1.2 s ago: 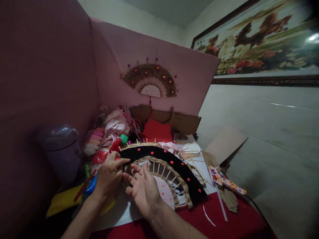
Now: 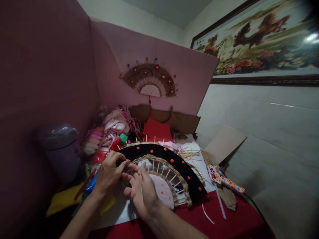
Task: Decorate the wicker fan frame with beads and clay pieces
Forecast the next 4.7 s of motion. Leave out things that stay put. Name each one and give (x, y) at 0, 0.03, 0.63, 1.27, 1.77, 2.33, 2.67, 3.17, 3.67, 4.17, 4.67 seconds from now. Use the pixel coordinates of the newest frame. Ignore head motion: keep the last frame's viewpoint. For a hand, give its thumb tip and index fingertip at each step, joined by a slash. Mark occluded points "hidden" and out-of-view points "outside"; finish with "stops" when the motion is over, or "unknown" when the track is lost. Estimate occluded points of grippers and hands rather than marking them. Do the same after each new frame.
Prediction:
left hand: (128, 160)/(125, 161) (128, 160)/(125, 161) (126, 161)/(127, 161) (121, 163)/(130, 158) (121, 162)/(130, 157) (116, 153)/(118, 150) (122, 154)/(121, 151) unknown
right hand: (145, 161)/(131, 164) (145, 161)/(131, 164) (145, 161)/(131, 164) (149, 158)/(134, 162) (149, 158)/(135, 161) (138, 159)/(133, 160) (148, 176)/(147, 174) (225, 180)/(222, 172) (200, 166)/(195, 163) (144, 172)/(141, 170) (146, 174)/(144, 176)

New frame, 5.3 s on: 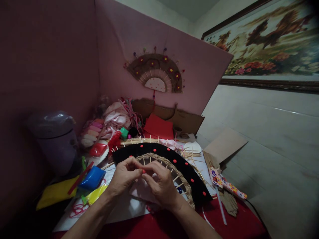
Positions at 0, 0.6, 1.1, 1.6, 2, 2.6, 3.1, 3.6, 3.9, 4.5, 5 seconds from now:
small red clay piece: (144, 171) (146, 170) (150, 166) (151, 167) (141, 162) (139, 158) (126, 156) hidden hidden hidden (113, 208)
left hand: (145, 170)/(140, 170) (142, 164)/(140, 162) (144, 163)/(141, 168) (144, 162)/(142, 166) (143, 163)/(141, 164) (140, 157)/(140, 158) (131, 155)/(128, 151) (131, 155)/(127, 150) (117, 175)/(122, 173) (115, 172)/(114, 177) (122, 154)/(119, 151)
right hand: (144, 175)/(141, 171) (148, 169)/(146, 173) (151, 167)/(149, 162) (152, 165)/(148, 165) (152, 165)/(151, 169) (152, 174)/(148, 169) (156, 177)/(151, 167) (155, 176)/(150, 174) (155, 172)/(150, 170) (154, 170)/(151, 168) (155, 169)/(152, 169)

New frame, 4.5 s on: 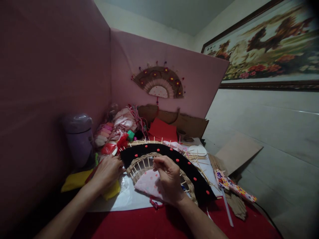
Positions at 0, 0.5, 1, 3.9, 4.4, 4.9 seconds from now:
wicker fan with black band: (159, 168) (160, 167) (161, 168) (160, 170) (165, 170) (167, 173)
floral hot glue gun: (233, 187) (233, 187) (233, 187) (242, 167) (170, 155) (142, 146)
left hand: (123, 168)/(122, 173) (128, 151)/(126, 149) (128, 148)/(133, 146) (132, 150)/(136, 147) (122, 146)/(132, 143) (126, 147)/(132, 144)
right hand: (156, 164)/(153, 162) (157, 163)/(154, 163) (155, 164)/(152, 161) (236, 172)/(241, 170) (167, 156)/(162, 168) (135, 148)/(138, 160)

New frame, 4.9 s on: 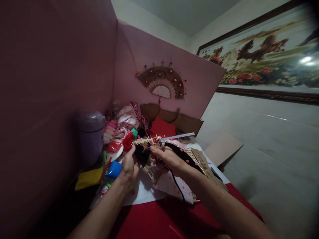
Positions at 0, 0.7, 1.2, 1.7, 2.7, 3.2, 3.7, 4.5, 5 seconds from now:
floral hot glue gun: (156, 144) (154, 144) (154, 144) (154, 144) (154, 144) (158, 143) (202, 141) (217, 172) (216, 175)
right hand: (150, 146)/(152, 158) (149, 147)/(154, 159) (149, 147)/(154, 158) (148, 147)/(154, 159) (150, 145)/(155, 158) (154, 143)/(153, 155) (202, 144)/(197, 147) (223, 178)/(212, 167) (226, 175)/(219, 166)

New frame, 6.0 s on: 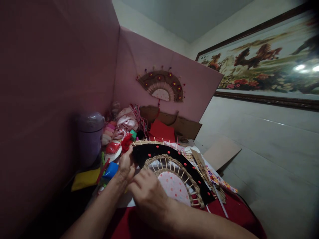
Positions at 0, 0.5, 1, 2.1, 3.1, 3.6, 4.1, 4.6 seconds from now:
small red clay piece: (137, 161) (140, 148) stops
right hand: (132, 186)/(132, 187) (141, 148)/(140, 149) (139, 148)/(138, 149) (141, 153)/(138, 147) (151, 184)/(148, 177) (151, 184)/(146, 178) (159, 160)/(154, 155) (151, 149)/(147, 138)

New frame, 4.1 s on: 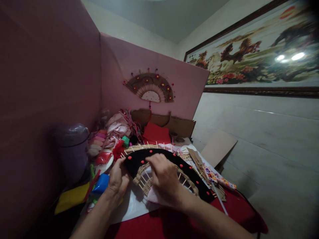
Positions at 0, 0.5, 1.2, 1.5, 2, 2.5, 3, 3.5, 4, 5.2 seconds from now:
wicker fan with black band: (165, 174) (165, 174) (165, 174) (165, 174) (165, 175) (162, 174) (162, 172) (161, 163) (157, 160) (159, 161)
small red clay piece: (130, 157) (130, 157) (130, 158) (130, 158) (129, 158) (128, 157) (127, 156) (123, 154) (121, 156) (123, 157)
left hand: (127, 159)/(131, 154) (127, 158)/(131, 153) (127, 157)/(131, 152) (126, 156)/(130, 152) (125, 155)/(132, 150) (134, 161)/(134, 155) (136, 166)/(133, 155) (132, 162)/(128, 149) (130, 163)/(126, 151) (125, 155)/(119, 147)
right hand: (151, 167)/(145, 162) (143, 155)/(138, 145) (137, 157)/(128, 147) (136, 158)/(125, 147) (138, 152)/(130, 143) (188, 176)/(185, 173) (190, 166)/(188, 164) (187, 151)/(186, 147) (176, 148)/(174, 145) (183, 157)/(180, 157)

